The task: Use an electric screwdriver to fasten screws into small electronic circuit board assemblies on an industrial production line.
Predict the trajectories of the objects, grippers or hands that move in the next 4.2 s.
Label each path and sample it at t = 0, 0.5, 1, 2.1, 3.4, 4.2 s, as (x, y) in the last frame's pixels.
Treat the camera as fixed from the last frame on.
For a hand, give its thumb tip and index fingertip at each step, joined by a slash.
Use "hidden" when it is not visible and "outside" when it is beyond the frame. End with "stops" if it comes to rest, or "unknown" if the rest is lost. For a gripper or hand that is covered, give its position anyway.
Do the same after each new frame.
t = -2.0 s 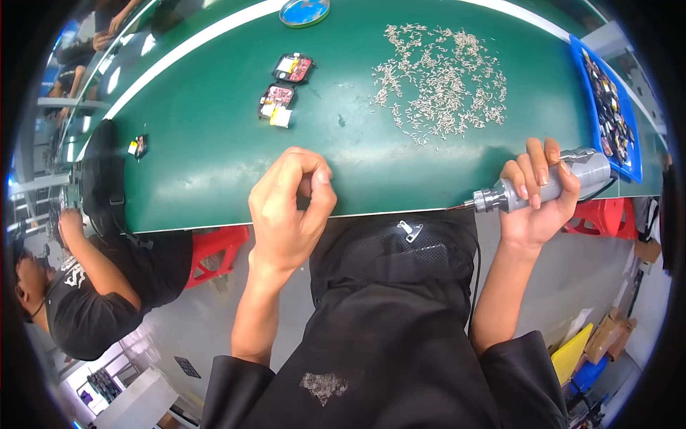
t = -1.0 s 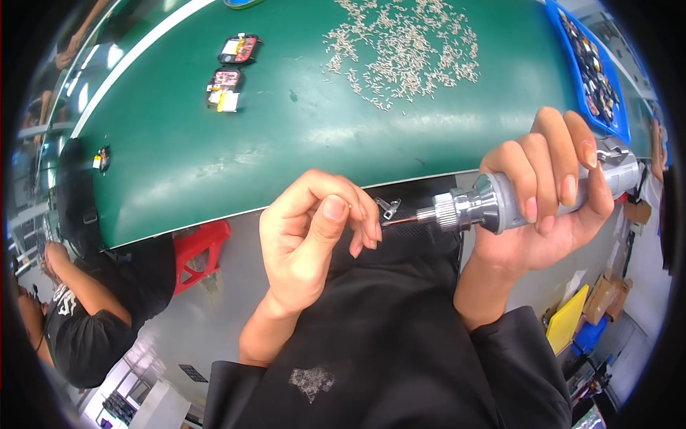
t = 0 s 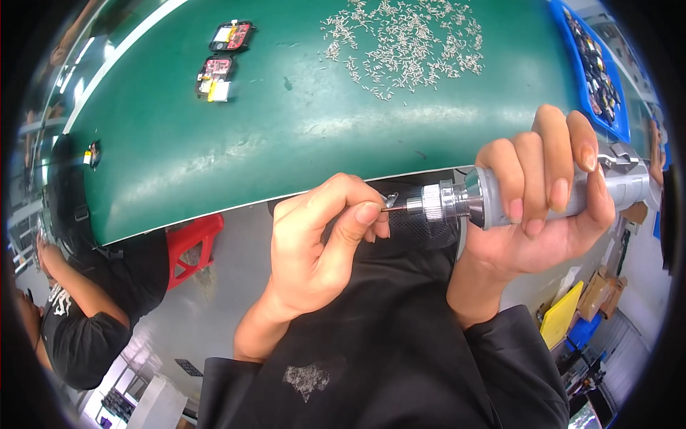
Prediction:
grey electric screwdriver: (525, 193) (517, 178) (525, 142) (516, 153) (553, 130) (456, 79)
black and red circuit board assembly: hidden hidden outside (345, 120) (365, 147) (360, 143)
left hand: (375, 202)/(374, 217) (388, 202)/(389, 205) (201, 52)/(198, 57) (329, 168)/(349, 105) (345, 194)/(346, 150) (342, 178)/(349, 146)
right hand: (606, 180)/(587, 163) (587, 156)/(572, 145) (550, 125)/(538, 124) (542, 134)/(529, 136) (630, 105)/(598, 106) (528, 13)/(464, 12)

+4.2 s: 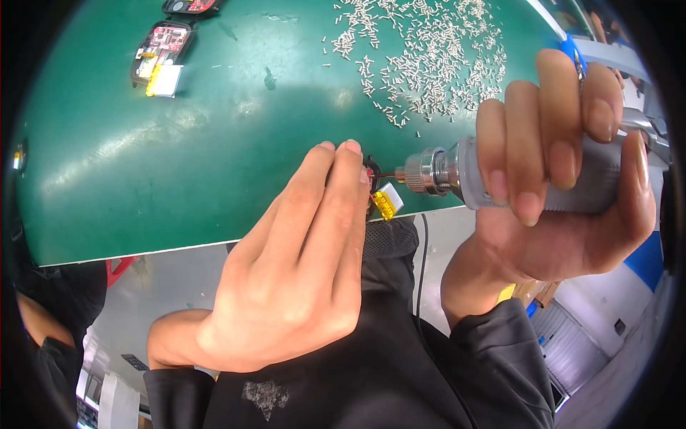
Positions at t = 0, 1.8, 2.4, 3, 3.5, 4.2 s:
grey electric screwdriver: (541, 175) (546, 186) (545, 190) (545, 226) (539, 275) (534, 187)
left hand: (324, 211)/(343, 177) (283, 51)/(310, 29) (298, 166)/(298, 172) (373, 280)/(370, 279) (373, 254)/(367, 263) outside
right hand: (640, 166)/(607, 135) (563, 172)/(555, 169) (567, 177)/(558, 170) unknown

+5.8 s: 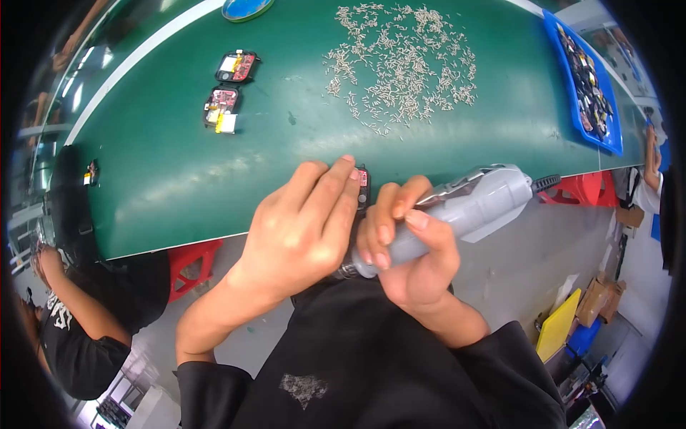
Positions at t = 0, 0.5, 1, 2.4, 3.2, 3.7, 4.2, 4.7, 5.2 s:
grey electric screwdriver: (439, 223) (487, 209) (478, 146) (527, 160) (533, 169) (529, 208) (525, 224) (522, 206) (528, 162)
black and red circuit board assembly: (360, 188) (363, 188) (367, 193) (102, 164) stops
left hand: (332, 205)/(345, 173) (333, 216)/(342, 178) (333, 223)/(345, 183) (240, 149)/(237, 114) (293, 112)/(295, 108) (365, 222)/(364, 221) (370, 229)/(368, 231) (380, 220)/(375, 223) (328, 69)/(315, 56)
right hand: (418, 214)/(407, 212) (503, 205)/(475, 204) (548, 103)/(511, 103) (547, 139)/(533, 138) (548, 149)/(540, 148) (591, 193)/(578, 182) (592, 211)/(577, 198) (577, 190)/(563, 182) (542, 148)/(530, 144)

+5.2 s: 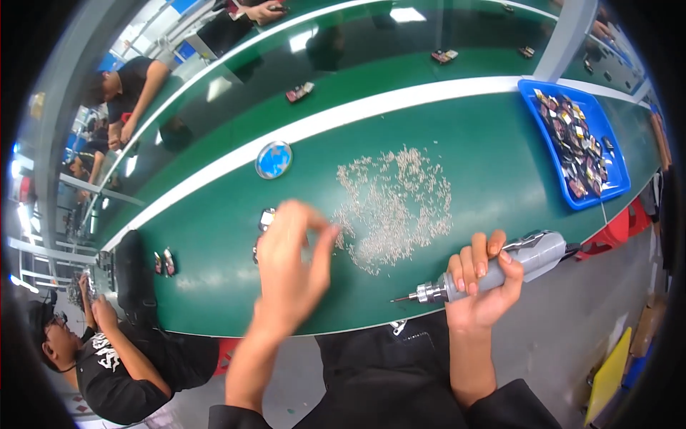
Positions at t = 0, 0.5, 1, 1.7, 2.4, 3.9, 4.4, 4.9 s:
grey electric screwdriver: (495, 270) (497, 260) (489, 272) (409, 328) (432, 305) (491, 271) (497, 274) (488, 308)
black and red circuit board assembly: (299, 92) (294, 86) (331, 252) (344, 311) (343, 312) (186, 279) stops
left hand: (330, 226)/(318, 221) (293, 90)/(275, 85) (324, 268)/(329, 232) (344, 314)/(347, 294) (343, 331)/(350, 302) (277, 282)/(271, 262) (319, 253)/(320, 248) (359, 321)/(358, 316)
right hand: (509, 253)/(497, 253) (497, 253)/(484, 253) (500, 253)/(488, 257) (384, 324)/(379, 321) (465, 284)/(450, 284) (509, 249)/(492, 248) (506, 255)/(493, 256) (520, 289)/(509, 285)

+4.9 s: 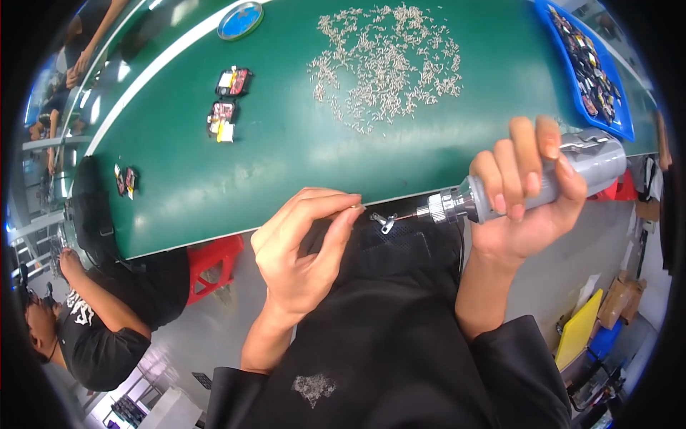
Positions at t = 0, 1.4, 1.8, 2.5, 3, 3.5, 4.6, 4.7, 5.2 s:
grey electric screwdriver: (528, 184) (533, 155) (528, 154) (491, 187) (428, 202) (445, 126) (521, 118) (535, 138) (528, 151)
black and red circuit board assembly: outside outside outside (328, 157) (331, 173) (337, 180) (279, 196) (190, 192) (123, 190)
left hand: (346, 207)/(346, 197) (309, 7)/(304, 8) outside (313, 194)/(324, 156) (330, 211)/(330, 181) (326, 218)/(332, 180) (258, 219)/(250, 180) (206, 204)/(184, 166) (292, 79)/(301, 64)
right hand: (568, 164)/(555, 155) (546, 139)/(533, 137) (524, 142)/(512, 141) (497, 172)/(482, 173) (393, 198)/(384, 193) (505, 76)/(453, 77) (553, 106)/(519, 93) (562, 125)/(539, 114) (537, 138)/(522, 135)

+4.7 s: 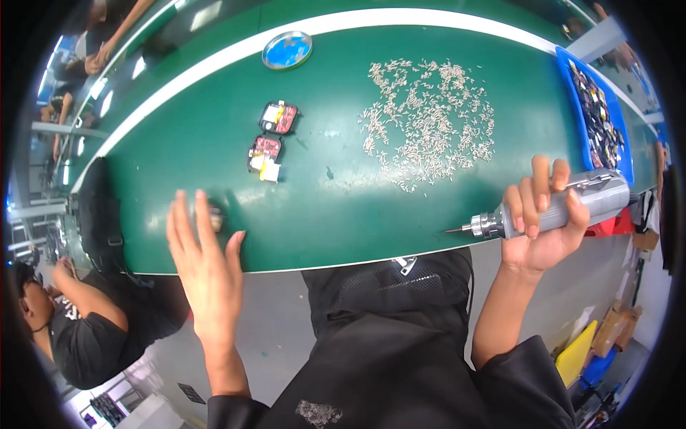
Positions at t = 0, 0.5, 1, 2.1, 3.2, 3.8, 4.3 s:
grey electric screwdriver: (552, 209) (543, 215) (544, 219) (514, 287) (530, 205) (530, 215) (488, 244)
black and red circuit board assembly: (213, 217) (139, 202) stops
black and red circuit board assembly: outside outside outside hidden outside outside (361, 219)
left hand: (237, 235)/(220, 196) (339, 123)/(349, 110) (332, 138)/(334, 136) (387, 289)/(390, 289) outside (360, 10)/outside (333, 243)/(352, 206)
right hand: (575, 199)/(558, 190) (551, 203)/(540, 202) (551, 206)/(539, 205) (572, 278)/(557, 266) (528, 201)/(516, 198) (531, 201)/(519, 201) (494, 233)/(481, 234)

